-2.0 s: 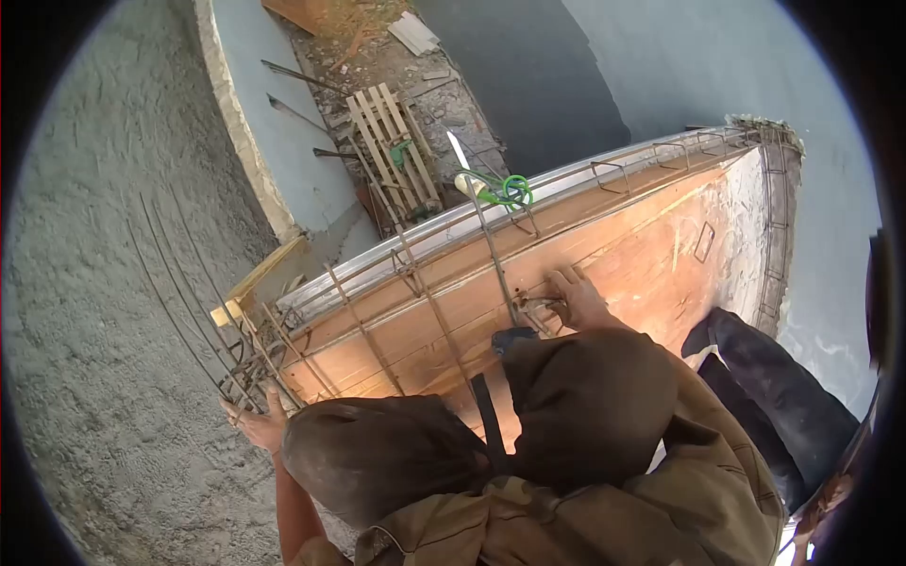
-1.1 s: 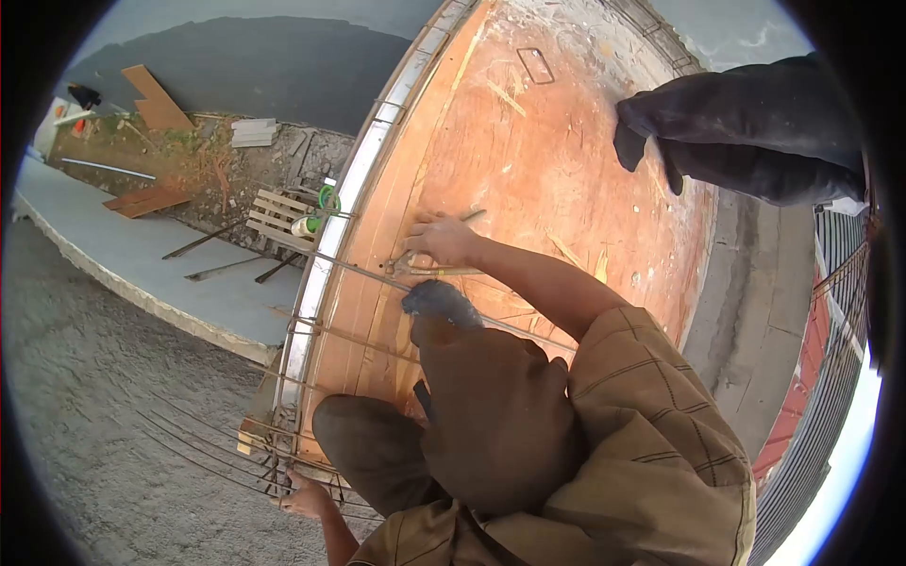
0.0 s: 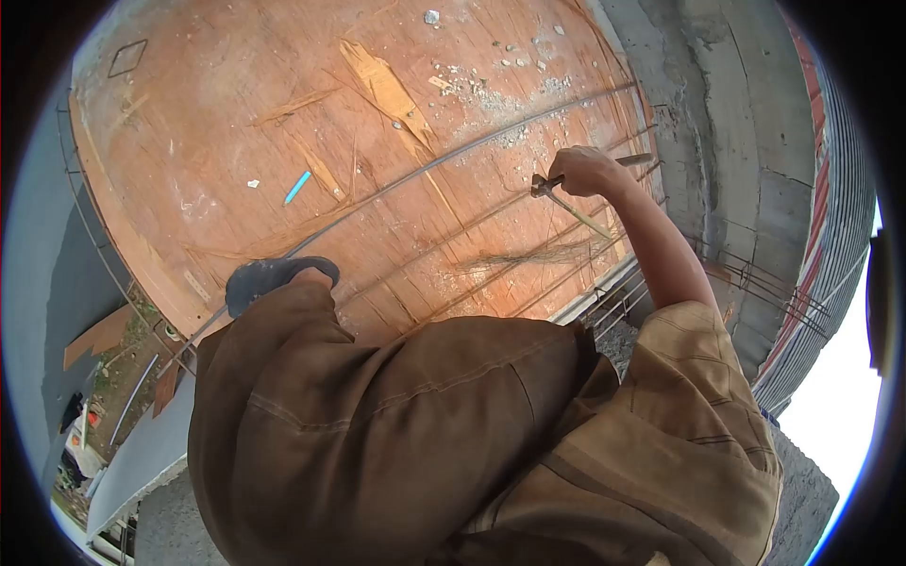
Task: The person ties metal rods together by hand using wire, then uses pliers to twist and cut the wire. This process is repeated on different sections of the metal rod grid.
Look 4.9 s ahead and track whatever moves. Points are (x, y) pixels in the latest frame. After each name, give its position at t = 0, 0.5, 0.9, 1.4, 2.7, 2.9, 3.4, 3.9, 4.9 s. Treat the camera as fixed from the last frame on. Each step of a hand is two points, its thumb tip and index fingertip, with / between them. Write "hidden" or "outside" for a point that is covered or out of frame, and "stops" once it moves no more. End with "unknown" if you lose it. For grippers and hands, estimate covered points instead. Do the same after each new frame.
metal pliers with green handles: (566, 185) (566, 227) (567, 235) hidden hidden hidden hidden hidden hidden
piece of thin tie wire: hidden hidden hidden outside (257, 564) (259, 552) outside outside outside
left hand: (307, 405)/(302, 424) (337, 400)/(336, 407) (343, 472)/(346, 479) (335, 484)/(345, 508) outside outside outside outside unknown
right hand: (571, 181)/(560, 180) (543, 205)/(546, 204) (531, 185)/(522, 181) unknown

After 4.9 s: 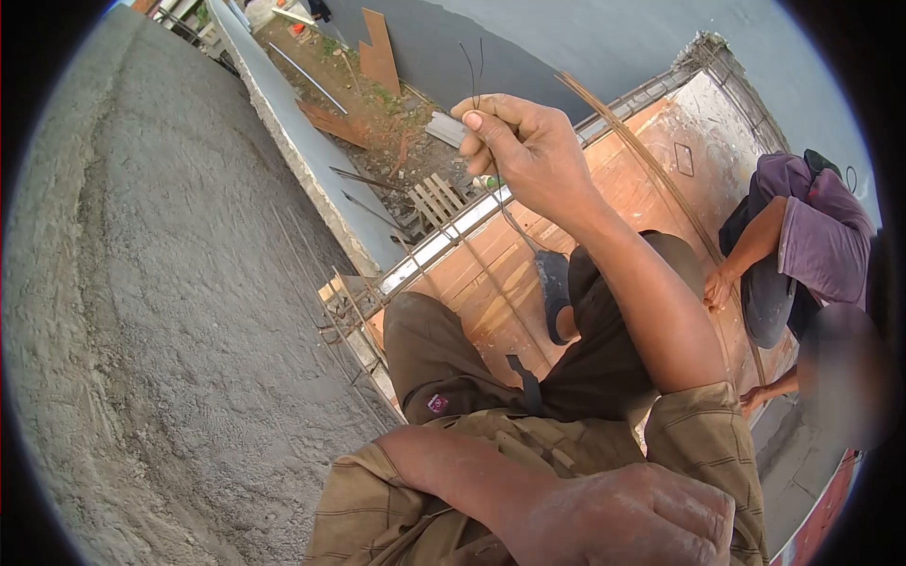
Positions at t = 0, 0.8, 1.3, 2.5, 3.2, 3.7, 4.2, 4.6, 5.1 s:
piece of thin tie wire: (493, 177) (367, 222) (399, 236) (445, 258) (445, 297) (447, 259) (448, 285) (427, 273) (436, 231)
left hand: outside (253, 261)/(262, 243) (212, 319)/(215, 304) (414, 239)/(424, 234) (442, 234)/(458, 241) (445, 262)/(454, 265) (466, 299)/(470, 304) (440, 276)/(454, 288) (440, 231)/(450, 240)
right hand: (473, 113)/(456, 119) (409, 227)/(398, 223) (464, 233)/(460, 231) (466, 250)/(466, 247) (460, 232)/(449, 219) (474, 265)/(469, 259) (483, 286)/(481, 283) (463, 271)/(461, 266) (476, 223)/(476, 218)

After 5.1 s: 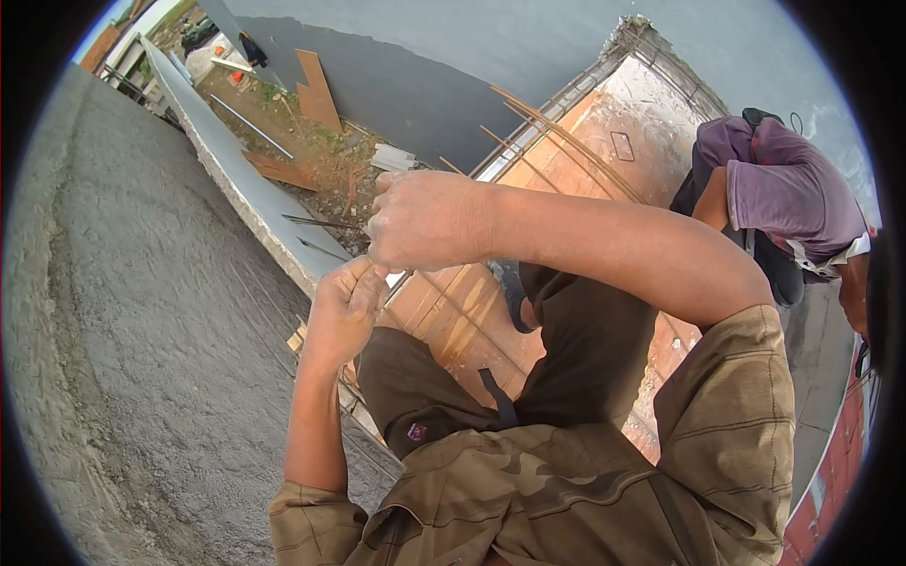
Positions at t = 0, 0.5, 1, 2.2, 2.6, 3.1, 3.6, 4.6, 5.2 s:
piece of thin tie wire: (377, 269) (461, 247) hidden hidden hidden hidden hidden hidden hidden
long rusty steel rod: (529, 231) (529, 231) (529, 231) (574, 280) (581, 279) (554, 308) stops
left hand: (380, 268)/(393, 275) (463, 252)/(463, 255) (469, 283)/(470, 281) (471, 173)/(468, 181) (471, 172)/(462, 175) (389, 287)/(360, 277) (401, 286)/(365, 274) (420, 293)/(376, 268) (411, 294)/(367, 271)
right hand: (412, 254)/(411, 250) (480, 239)/(479, 239) (505, 277)/(494, 274) (513, 273)/(505, 267) (509, 276)/(504, 269) (504, 274)/(502, 268) (507, 277)/(502, 270) (504, 275)/(499, 265) (497, 283)/(497, 265)

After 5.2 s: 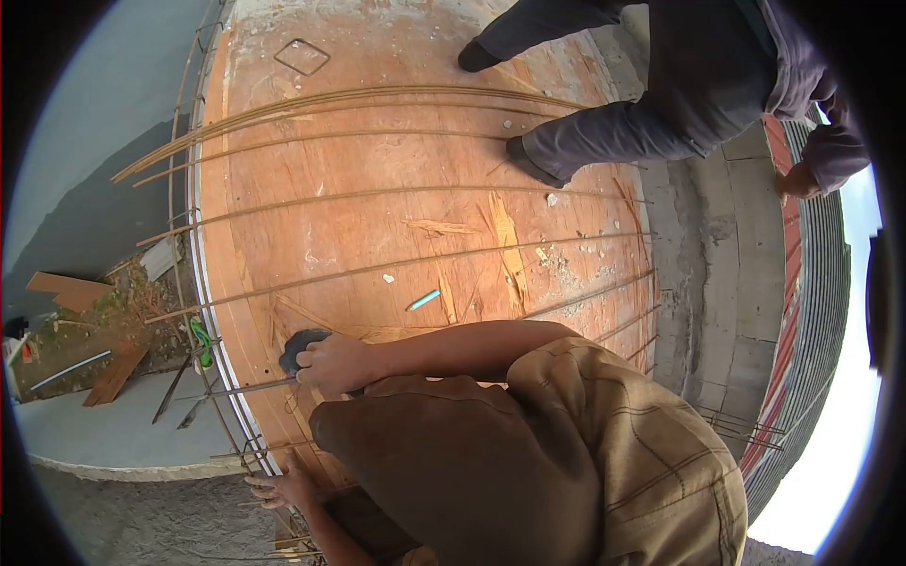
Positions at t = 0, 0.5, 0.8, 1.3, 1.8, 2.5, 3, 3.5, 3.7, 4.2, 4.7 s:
piece of thin tie wire: hidden hidden hidden hidden hidden (300, 289) (298, 290) (298, 292) (295, 291) (286, 289) (224, 267)
long rusty steel rod: (403, 262) (403, 262) (403, 262) (403, 262) (403, 262) (357, 247) (391, 252) (398, 250) (377, 247) (360, 268) (377, 270)
left hand: (288, 449)/(245, 478) (286, 447)/(247, 482) (287, 450)/(245, 478) (290, 451)/(245, 479) (293, 450)/(246, 479) (293, 450)/(245, 479) (301, 452)/(253, 480) (299, 454)/(260, 478) (298, 459)/(260, 472) (171, 355)/(174, 358) (190, 293)/(207, 311)
right hand: (328, 396)/(307, 379) (325, 394)/(303, 375) (327, 389)/(312, 380) (321, 383)/(311, 378) (321, 382)/(307, 378) (306, 283)/(304, 276) (304, 282)/(307, 279) (305, 282)/(310, 280) (303, 284)/(307, 281) (300, 284)/(307, 277) (242, 256)/(234, 256)

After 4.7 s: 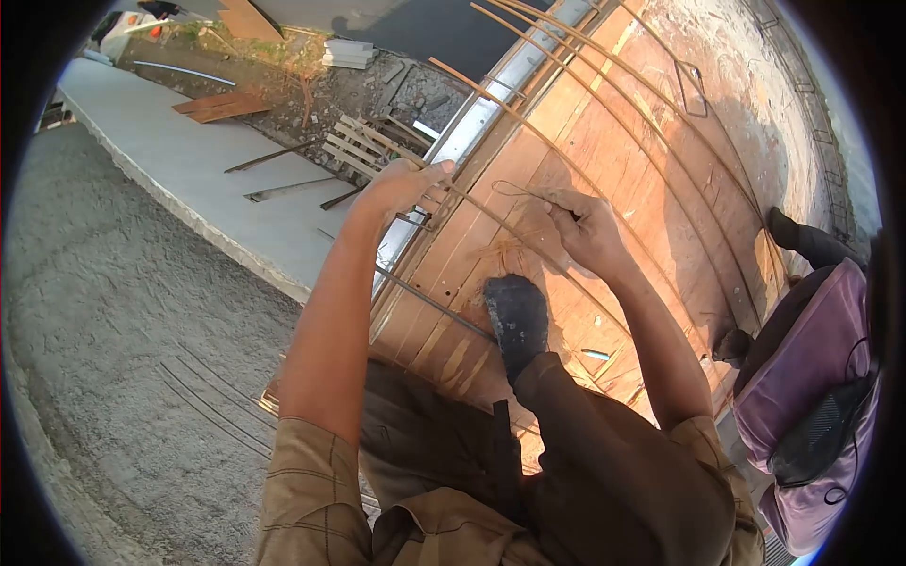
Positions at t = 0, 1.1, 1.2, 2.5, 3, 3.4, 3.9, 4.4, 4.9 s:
metal pliers with green handles: hidden hidden hidden hidden hidden hidden (609, 488) (591, 483) (644, 488)
piece of thin tie wire: (524, 192) (465, 189) (468, 186) (462, 196) (456, 184) hidden hidden hidden hidden
long rusty steel rod: (549, 262) (541, 255) (542, 256) (549, 259) (538, 257) (581, 281) (596, 301) (597, 301) (620, 321)
left hand: (454, 165)/(441, 188) (438, 206)/(436, 217) (438, 192)/(432, 195) (474, 205)/(465, 189) (433, 169)/(441, 177) (422, 149)/(419, 153) (458, 184)/(447, 172) (438, 169)/(429, 157) (457, 185)/(454, 174)
right hand: (555, 210)/(542, 196) (490, 183)/(499, 187) (500, 180)/(506, 183) (466, 183)/(484, 201) (474, 190)/(476, 196) (630, 316)/(623, 310) (629, 440)/(635, 435) (569, 480)/(570, 485) (642, 498)/(647, 497)

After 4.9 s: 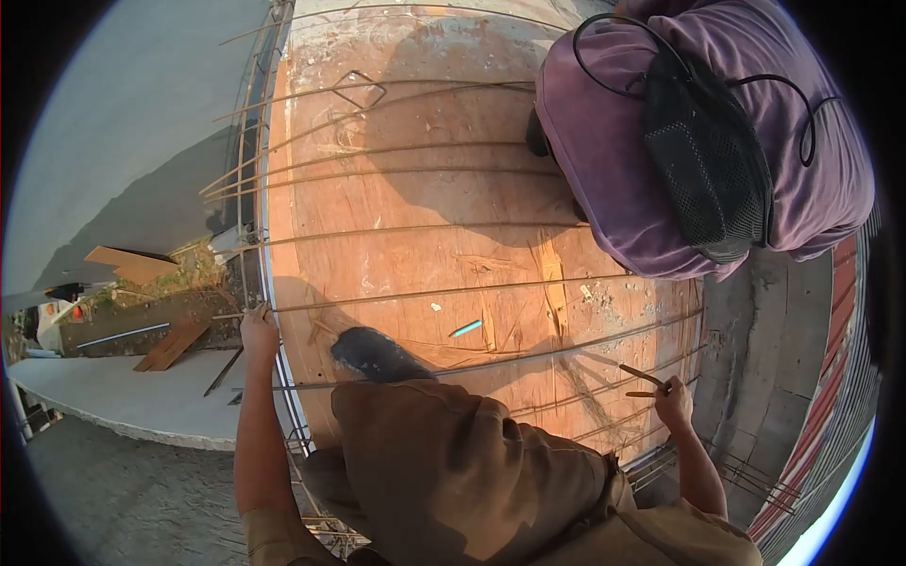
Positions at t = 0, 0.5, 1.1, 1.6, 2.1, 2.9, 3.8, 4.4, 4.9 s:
metal pliers with green handles: (651, 383) (316, 288) (200, 299) (207, 316) (218, 332) (231, 315) (233, 330) (209, 328) (213, 312)
long rusty steel rod: (446, 291) (354, 303) (314, 323) (314, 323) (314, 323) (287, 328) (218, 373) stops
left hand: (268, 311)/(266, 305) (265, 321)/(269, 314) (263, 323)/(263, 319) (261, 321)/(263, 320) (252, 298)/(268, 279) (211, 310)/(221, 305) (295, 305)/(270, 286) (278, 263)/(258, 261) (249, 292)/(196, 296)
right hand: (661, 392)/(667, 387) (376, 276)/(377, 271) (251, 254)/(234, 264) (247, 286)/(231, 287) (281, 304)/(283, 289) (295, 283)/(280, 270) (294, 304)/(300, 297) (263, 281)/(262, 262) (266, 244)/(264, 232)

